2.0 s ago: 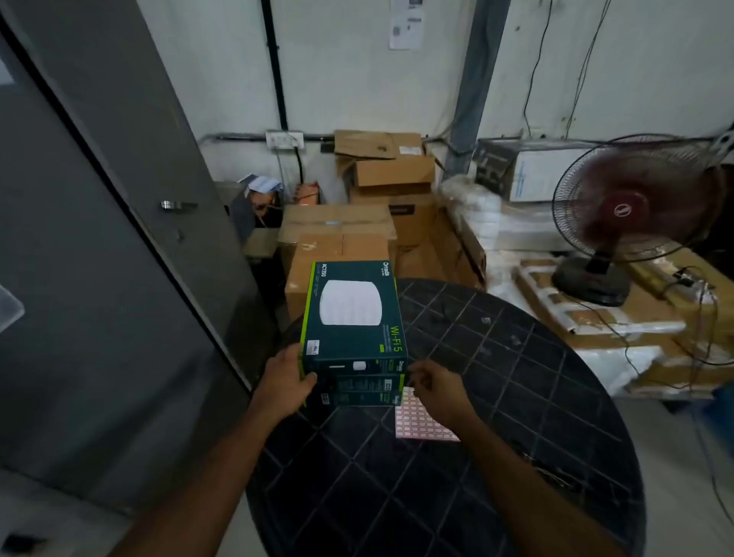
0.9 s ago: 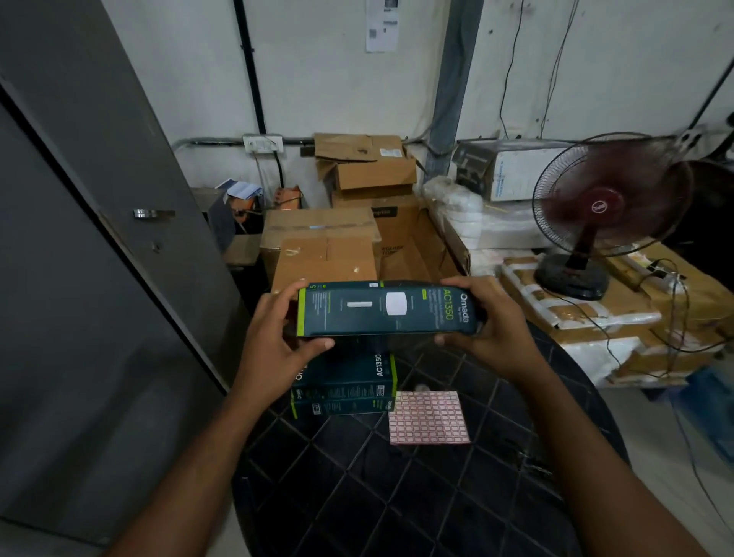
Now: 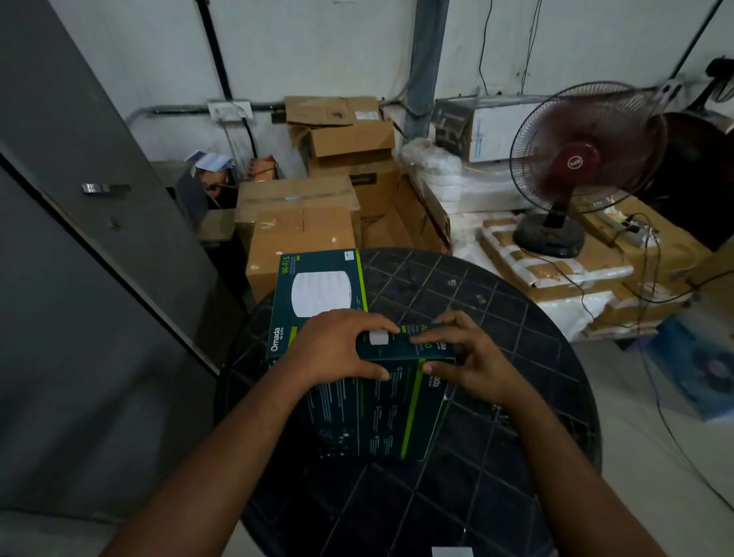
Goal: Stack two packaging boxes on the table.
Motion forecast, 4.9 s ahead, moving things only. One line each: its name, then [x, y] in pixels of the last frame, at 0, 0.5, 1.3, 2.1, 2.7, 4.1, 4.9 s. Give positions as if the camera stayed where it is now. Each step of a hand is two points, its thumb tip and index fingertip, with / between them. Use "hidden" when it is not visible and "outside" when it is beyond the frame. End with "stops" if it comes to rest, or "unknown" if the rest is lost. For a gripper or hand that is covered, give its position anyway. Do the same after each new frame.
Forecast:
dark green Omada packaging box: [378, 388] [385, 355] [380, 332] [327, 390] stops
red and white label sheet: [420, 381] [439, 379] hidden [389, 322] [367, 371] [368, 353] [365, 350]
left hand: [393, 377]/[397, 324] [376, 372]/[385, 321] [364, 357]/[371, 311] [346, 297]/[354, 289] [355, 314]/[356, 319] [345, 296]/[355, 307] [348, 296]/[359, 306]
right hand: [422, 363]/[415, 335] [438, 373]/[440, 370] [431, 353]/[430, 354] [423, 332]/[447, 316] [388, 325]/[385, 315] [357, 313]/[359, 302] [371, 303]/[363, 307]

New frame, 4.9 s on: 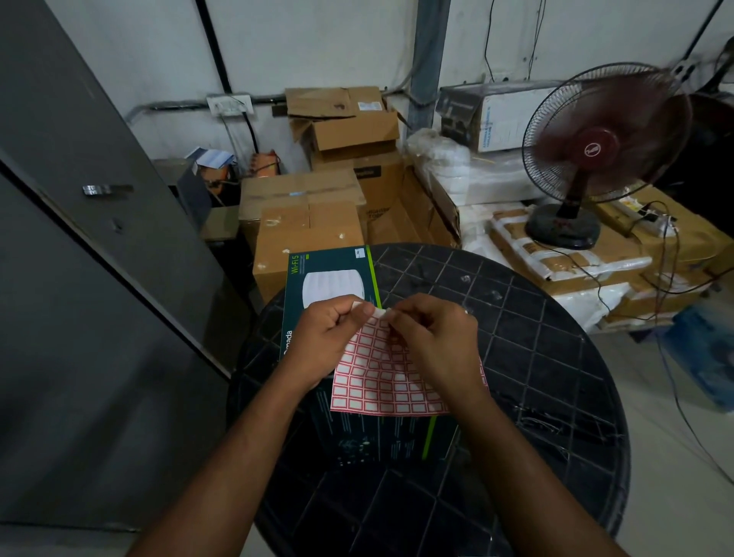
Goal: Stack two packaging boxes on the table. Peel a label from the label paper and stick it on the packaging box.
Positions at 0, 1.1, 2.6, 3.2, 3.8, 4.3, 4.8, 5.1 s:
dark green Omada packaging box: [382, 431] [444, 413] [413, 392] [449, 415] [438, 426] [437, 429] [442, 437] [447, 427]
red and white label sheet: [399, 365] [507, 407] hidden hidden hidden hidden hidden hidden
small red-bordered label: [380, 314] hidden [451, 335] [447, 361] [446, 369] stops
left hand: [372, 303]/[384, 312] [406, 396]/[440, 326] [398, 400]/[429, 333] [419, 381]/[425, 355] [423, 378]/[427, 361] [422, 376]/[428, 362] [420, 379]/[430, 362] [394, 377]/[394, 357]
right hand: [396, 309]/[388, 313] [503, 381]/[509, 396] [455, 342]/[449, 348] [455, 363]/[455, 358] [454, 370]/[450, 364] [448, 381]/[451, 370] [457, 376]/[449, 363] [476, 372]/[473, 356]

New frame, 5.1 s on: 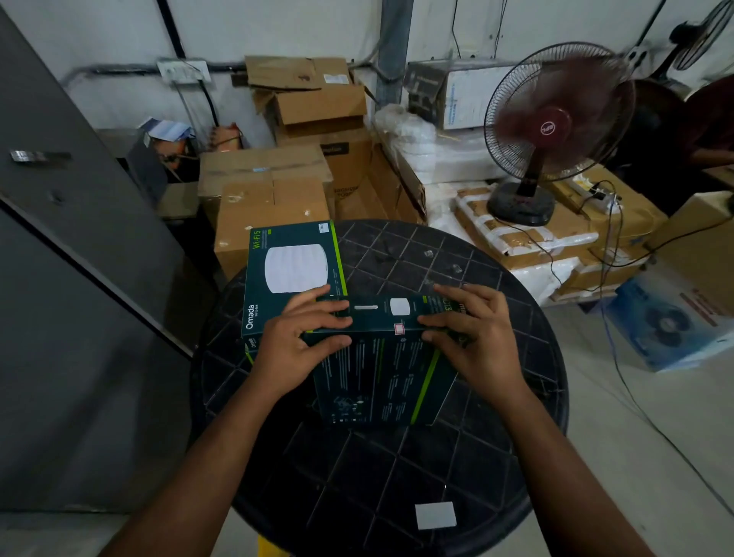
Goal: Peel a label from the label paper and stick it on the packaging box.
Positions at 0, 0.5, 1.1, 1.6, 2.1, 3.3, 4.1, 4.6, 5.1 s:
dark green Omada packaging box: [378, 364] [383, 359] [383, 359] [389, 366] [410, 383] [383, 369] [347, 381] [305, 355] [307, 354]
red and white label sheet: hidden hidden hidden hidden [379, 346] hidden hidden [377, 360] [399, 382]
left hand: [349, 339]/[349, 320] [325, 336]/[325, 315] [352, 342]/[338, 332] [418, 356]/[422, 292] [343, 402]/[363, 339] [358, 355]/[366, 310] [374, 375]/[371, 311] [282, 346]/[281, 293] [285, 344]/[283, 293]
right hand: [426, 332]/[423, 317] [453, 333]/[453, 317] [463, 336]/[464, 327] [430, 393]/[451, 323] [401, 403]/[383, 345] [420, 365]/[412, 305] [389, 349]/[380, 325] [386, 405]/[377, 375] [418, 398]/[412, 384]

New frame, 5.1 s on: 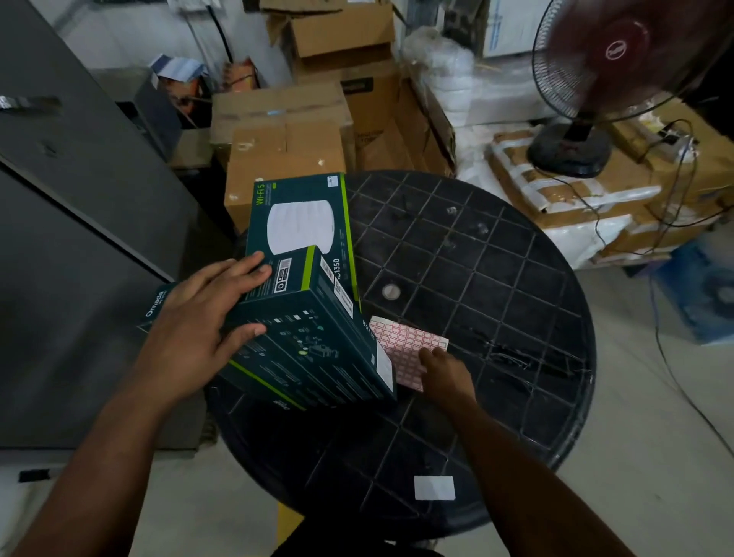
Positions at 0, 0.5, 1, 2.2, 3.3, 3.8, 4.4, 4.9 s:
dark green Omada packaging box: [292, 333] [303, 332] [329, 334] [328, 335] [269, 345] [268, 388] stops
red and white label sheet: [406, 353] [415, 377] [416, 382] [412, 379] [355, 395] [342, 380] [343, 393] [335, 385]
left hand: [264, 324]/[264, 265] [296, 317]/[294, 261] [336, 326]/[346, 273] [330, 328]/[337, 271] [308, 269]/[341, 273] [319, 311]/[325, 286] [334, 324]/[338, 313] [337, 323]/[333, 319]
right hand: [426, 371]/[421, 355] [415, 395]/[411, 391] [422, 349]/[418, 338] [413, 361]/[423, 346] [345, 344]/[353, 328] [359, 329]/[356, 326] [348, 323]/[342, 323] [346, 322]/[346, 299]

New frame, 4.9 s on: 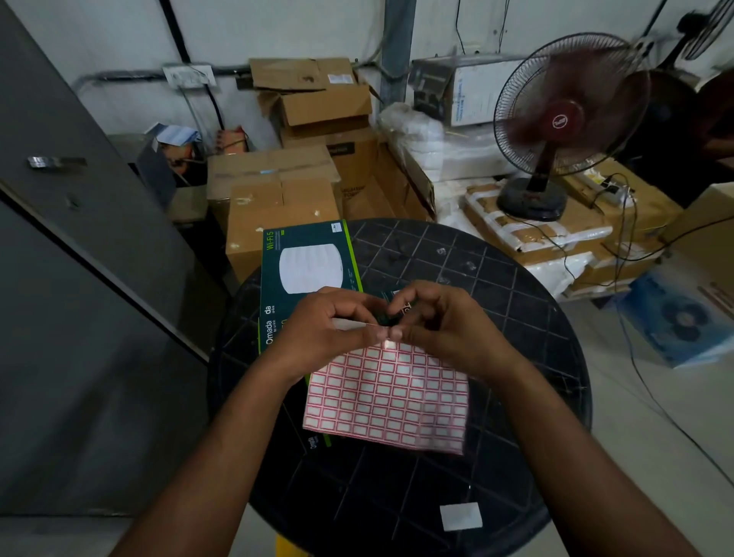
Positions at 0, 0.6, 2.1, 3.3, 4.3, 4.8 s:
dark green Omada packaging box: [338, 385] [338, 385] [338, 385] [365, 354] [358, 352] [336, 375]
red and white label sheet: [388, 390] [384, 371] [384, 401] [463, 383] [431, 410] [431, 410]
small red-bordered label: hidden hidden hidden [499, 359] [478, 275] [316, 284]
left hand: [389, 333]/[385, 330] [383, 340]/[384, 333] [383, 359]/[389, 348] [378, 358]/[388, 294] [333, 338]/[352, 298] [306, 353]/[299, 328]
right hand: [393, 334]/[391, 314] [384, 328]/[374, 316] [385, 342]/[381, 342] [481, 376]/[499, 360] [454, 316]/[476, 278] [312, 348]/[315, 286]

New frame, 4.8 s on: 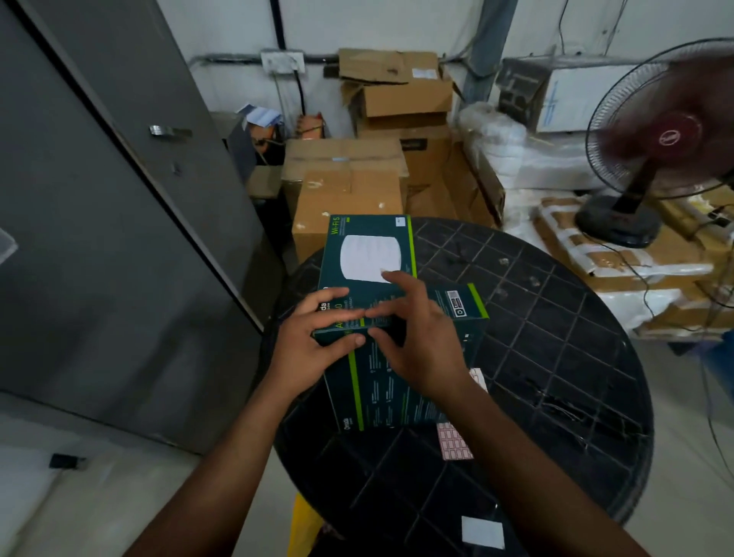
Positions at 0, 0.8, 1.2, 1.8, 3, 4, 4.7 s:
dark green Omada packaging box: [390, 362] [394, 364] [403, 364] [407, 363] [401, 369] [403, 363] [403, 360]
small red-bordered label: [384, 272] [429, 262] [480, 267] [479, 282] [410, 320] stops
left hand: [363, 336]/[359, 312] [343, 338]/[346, 329] [345, 333]/[349, 325] [393, 329]/[401, 316] [410, 322]/[397, 318] [388, 320]/[388, 309] [341, 330]/[338, 315]
right hand: [369, 332]/[383, 274] [418, 338]/[436, 264] [462, 332]/[482, 270] [474, 332]/[480, 287] [419, 328]/[409, 292] [425, 317]/[420, 308] [480, 324]/[484, 312]

